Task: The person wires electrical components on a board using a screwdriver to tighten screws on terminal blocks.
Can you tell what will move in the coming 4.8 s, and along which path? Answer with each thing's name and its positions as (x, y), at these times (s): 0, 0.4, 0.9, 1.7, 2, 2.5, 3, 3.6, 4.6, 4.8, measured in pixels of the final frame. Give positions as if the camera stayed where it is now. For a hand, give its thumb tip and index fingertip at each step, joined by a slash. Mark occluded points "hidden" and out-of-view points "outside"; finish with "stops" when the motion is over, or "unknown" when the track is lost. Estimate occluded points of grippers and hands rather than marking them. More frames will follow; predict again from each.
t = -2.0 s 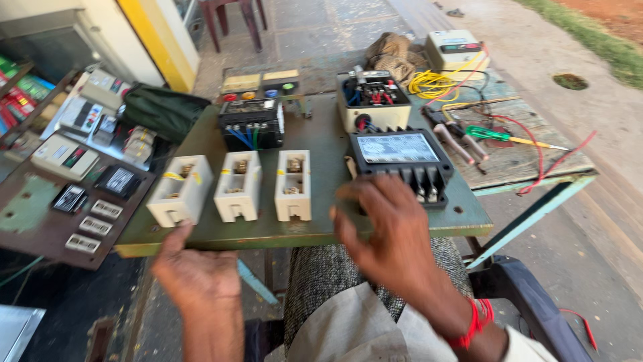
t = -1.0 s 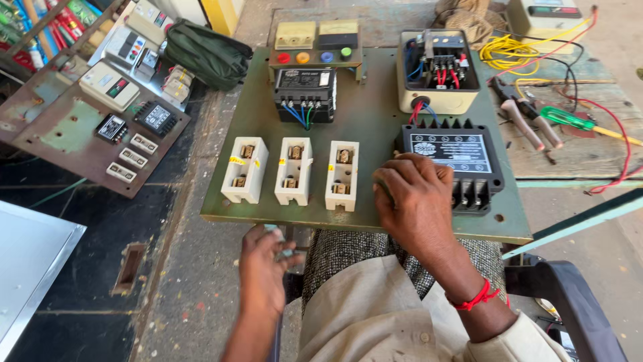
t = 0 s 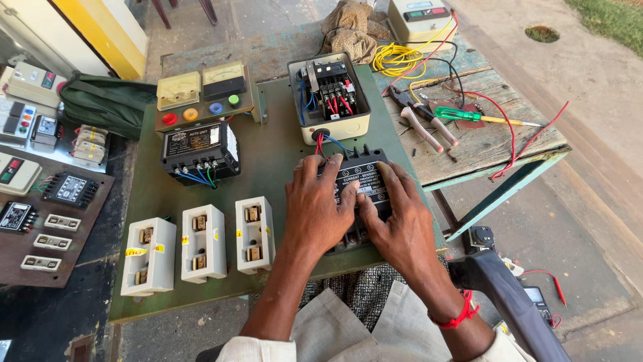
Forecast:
green panel board with electrical components: (269, 176) (270, 172) (282, 165) (282, 165) (282, 165) (282, 165) (280, 167) (283, 165) (276, 170) (278, 163)
left hand: (354, 187)/(336, 157) (354, 191)/(337, 160) (336, 166)/(323, 135) (296, 166)/(277, 135) (258, 158)/(213, 126) (248, 153)/(201, 123) (244, 151)/(196, 122) (242, 150)/(193, 116) (247, 137)/(213, 95) (280, 160)/(259, 125)
right hand: (364, 198)/(383, 162) (360, 204)/(381, 162) (365, 178)/(372, 144) (349, 170)/(354, 150) (347, 171)/(353, 149) (360, 160)/(365, 138) (402, 189)/(427, 155) (400, 189)/(422, 159) (383, 237)/(386, 182) (387, 233)/(389, 202)

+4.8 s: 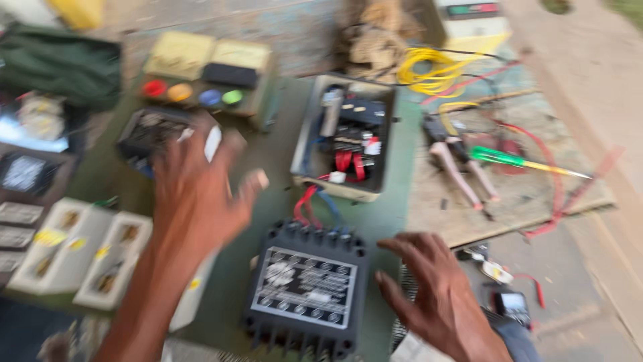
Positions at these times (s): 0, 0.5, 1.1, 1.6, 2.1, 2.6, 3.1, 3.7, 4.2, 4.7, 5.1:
green panel board with electrical components: (256, 191) (246, 200) (246, 200) (259, 206) (247, 206) (244, 207) (246, 202) (246, 214) (236, 313) stops
green-handled screwdriver: (524, 164) (522, 158) (452, 186) (386, 254) (400, 294) (381, 277) (379, 260) (382, 196) (458, 284) (445, 297) (440, 322)
left hand: (258, 185)/(234, 140) (361, 257)/(347, 209) (313, 273)/(287, 211) (229, 246)/(196, 206) (225, 267)/(204, 216) (221, 257)/(207, 225) (221, 250)/(207, 234) (237, 255)/(215, 242) (405, 268)/(407, 247) (406, 271)/(402, 261) (406, 276)/(402, 266)
right hand: (383, 281)/(387, 245) (489, 157)/(475, 138) (420, 188)/(420, 154) (342, 285)/(356, 213) (363, 309)/(388, 240) (344, 264)/(369, 243) (356, 239)/(366, 245) (357, 187)/(374, 199) (514, 141)/(470, 208) (487, 177)/(461, 223) (481, 219)/(460, 245)

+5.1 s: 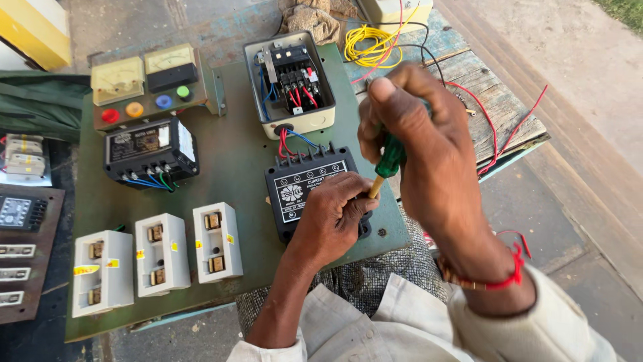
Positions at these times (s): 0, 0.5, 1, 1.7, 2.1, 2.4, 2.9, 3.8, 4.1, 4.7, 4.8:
green-handled screwdriver: (382, 176) (377, 175) (364, 179) (372, 170) (377, 170) (385, 169) (380, 172) (373, 182) (390, 179) (380, 176) (380, 180)
left hand: (375, 198)/(371, 190) (381, 204)/(381, 189) (371, 190)/(376, 192) (375, 194)/(385, 183) (380, 195)/(386, 184) (384, 199)/(393, 184) (377, 196)/(383, 187) (379, 200)/(376, 185) (382, 199)/(377, 187) (376, 201)/(380, 177) (376, 196)/(373, 184)
right hand: (386, 82)/(387, 121) (416, 90)/(396, 163) (399, 75)/(371, 153) (407, 61)/(377, 151) (414, 76)/(370, 150) (441, 76)/(399, 150) (411, 137)/(358, 145) (369, 196)/(365, 171) (370, 194)/(372, 175) (379, 191)/(374, 164) (374, 194)/(370, 174)

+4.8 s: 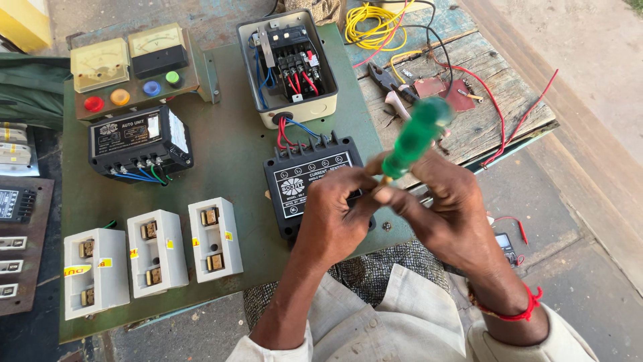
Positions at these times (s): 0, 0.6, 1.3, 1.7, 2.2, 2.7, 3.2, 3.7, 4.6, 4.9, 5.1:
green-handled screwdriver: (388, 178) (390, 173) (364, 78) (357, 85) (353, 92) (291, 82) (240, 117) (235, 121) (245, 119) (308, 96) (319, 136)
left hand: (382, 193)/(379, 181) (390, 199)/(389, 173) (361, 122)/(362, 115) (355, 126)/(359, 117) (352, 126)/(356, 120) (306, 129)/(314, 119) (275, 154)/(279, 143) (275, 156)/(280, 148) (290, 169)/(275, 144) (304, 197)/(271, 163) (305, 197)/(272, 160)
right hand: (382, 192)/(378, 172) (387, 191)/(386, 147) (361, 95)/(362, 58) (353, 105)/(359, 70) (349, 108)/(358, 74) (298, 61)/(293, 46) (232, 96)/(233, 80) (221, 96)/(221, 54) (259, 9)/(252, 68) (298, 17)/(299, 62) (291, 141)/(304, 131)

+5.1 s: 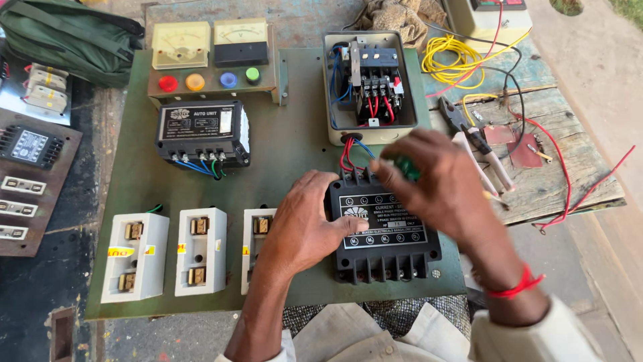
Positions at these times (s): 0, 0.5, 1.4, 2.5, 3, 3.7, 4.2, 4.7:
green-handled screwdriver: (404, 171) (402, 146) (349, 160) (341, 160) (344, 158) (344, 163) (350, 159) (348, 158)
left hand: (367, 227)/(336, 179) (350, 191)/(357, 165) (346, 180)/(347, 171) (348, 178)/(354, 167) (351, 179)/(348, 173) (354, 181)/(351, 173) (354, 180)/(353, 170) (359, 181)/(347, 172)
right hand: (373, 170)/(386, 161) (425, 30)/(419, 86) (363, 54)/(347, 110) (365, 45)/(355, 138) (360, 31)/(349, 111) (369, 48)/(344, 122) (383, 31)/(351, 129) (387, 46)/(358, 110)

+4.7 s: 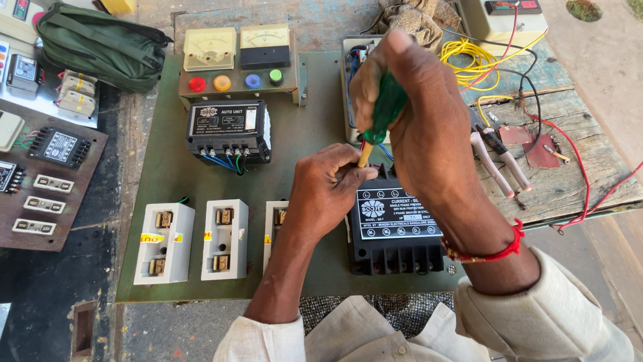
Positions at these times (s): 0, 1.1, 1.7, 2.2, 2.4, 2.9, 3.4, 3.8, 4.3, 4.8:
left hand: (374, 173)/(362, 163) (362, 157)/(369, 151) (367, 161)/(368, 145) (367, 160)/(378, 144) (372, 162)/(378, 150) (370, 160)/(374, 150) (362, 163)/(356, 161) (359, 165)/(364, 160) (359, 164)/(358, 160) (364, 168)/(360, 159)
right hand: (409, 37)/(379, 99) (389, 28)/(354, 107) (419, 20)/(372, 113) (410, 49)/(357, 115) (401, 50)/(369, 112) (424, 33)/(369, 103) (342, 150)/(348, 137) (355, 154)/(356, 120) (358, 163)/(357, 146) (354, 163)/(355, 137)

